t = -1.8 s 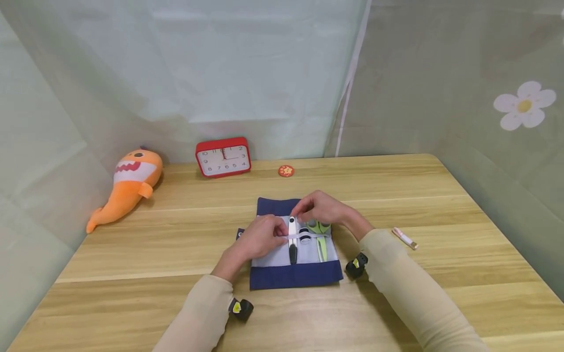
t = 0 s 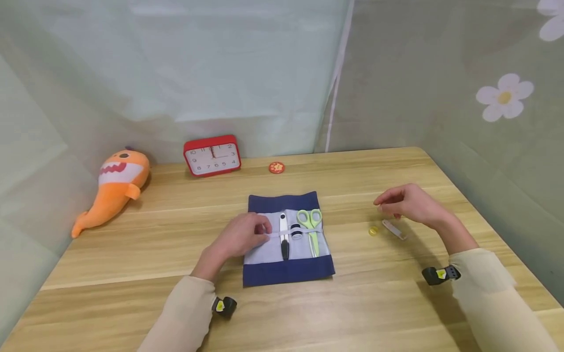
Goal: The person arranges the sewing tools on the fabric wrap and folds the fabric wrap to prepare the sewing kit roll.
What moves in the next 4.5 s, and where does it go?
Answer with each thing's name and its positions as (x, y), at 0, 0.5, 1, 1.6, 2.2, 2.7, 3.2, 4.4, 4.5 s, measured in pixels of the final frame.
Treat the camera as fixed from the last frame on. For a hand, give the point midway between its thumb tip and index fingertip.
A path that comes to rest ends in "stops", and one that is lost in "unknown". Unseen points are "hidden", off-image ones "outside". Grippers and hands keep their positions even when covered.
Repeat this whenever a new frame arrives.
pink and white needle case: (394, 230) (394, 230) (393, 230) (391, 232) (389, 220) (375, 206) (343, 196) (282, 207) (282, 209)
right hand: (369, 208) (387, 227) (392, 237) (392, 237) (391, 218) (377, 202) (341, 189) (280, 199) (280, 201)

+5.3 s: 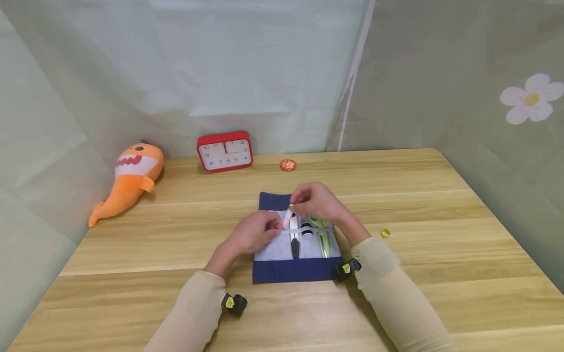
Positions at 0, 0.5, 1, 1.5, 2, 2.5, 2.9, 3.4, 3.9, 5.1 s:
pink and white needle case: (288, 216) (286, 217) (285, 217) (285, 216) (284, 218) (284, 220) (284, 221) (285, 223) (284, 227) (284, 230)
right hand: (282, 207) (279, 209) (278, 208) (276, 207) (275, 210) (274, 212) (274, 213) (274, 214) (274, 217) (275, 222)

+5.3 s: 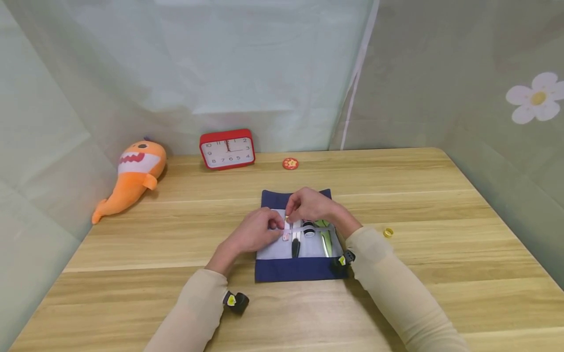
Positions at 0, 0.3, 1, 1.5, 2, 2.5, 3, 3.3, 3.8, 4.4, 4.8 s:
left hand: (272, 232) (271, 232) (272, 232) (271, 231) (271, 231) (272, 232) (271, 232) (265, 230) (261, 233) stops
right hand: (279, 220) (278, 221) (277, 223) (277, 222) (277, 222) (277, 224) (277, 224) (277, 214) (306, 182) (364, 198) (381, 220)

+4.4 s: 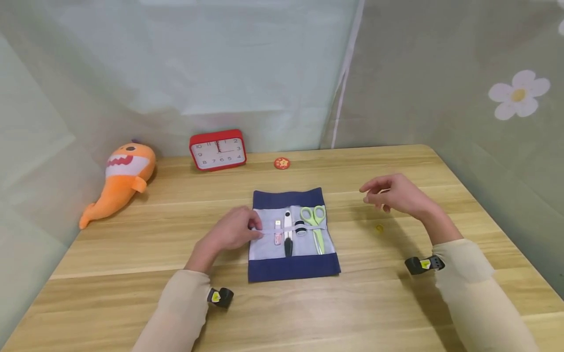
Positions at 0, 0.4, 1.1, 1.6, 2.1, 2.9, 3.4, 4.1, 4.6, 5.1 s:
gold thimble ring: (380, 228) (380, 228) (379, 228) (379, 227) (358, 211) (278, 209) (265, 215) (262, 224) stops
right hand: (354, 196) (371, 217) (373, 229) (371, 230) (349, 213) (270, 211) (255, 217) (253, 225) stops

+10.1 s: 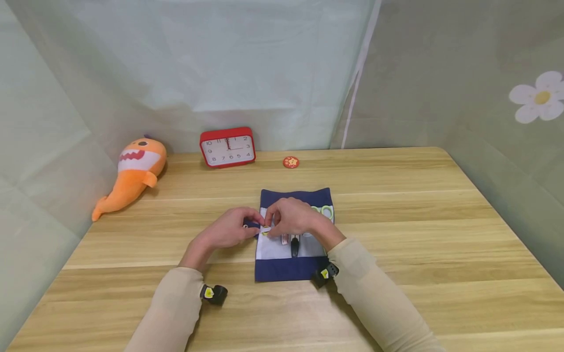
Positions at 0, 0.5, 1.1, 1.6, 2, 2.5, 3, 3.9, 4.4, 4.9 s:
pink and white needle case: (284, 240) (284, 240) (284, 240) (284, 240) (284, 240) (284, 240) (284, 240) (300, 216) (308, 211) (309, 210)
gold thimble ring: (265, 233) (266, 232) (266, 232) (266, 231) (266, 231) (266, 231) (266, 231) (286, 205) (297, 198) (302, 197)
blue fabric wrap with sewing tools: (297, 235) (297, 235) (297, 235) (297, 235) (297, 235) (297, 235) (299, 233) (306, 229) (309, 225) (309, 224)
left hand: (251, 228) (251, 229) (252, 229) (252, 228) (249, 227) (240, 257) (252, 268) (248, 217) (250, 202) (254, 198)
right hand: (258, 233) (258, 233) (258, 234) (278, 199) (314, 189) (319, 190) (317, 193) (354, 225) (355, 244) (354, 254)

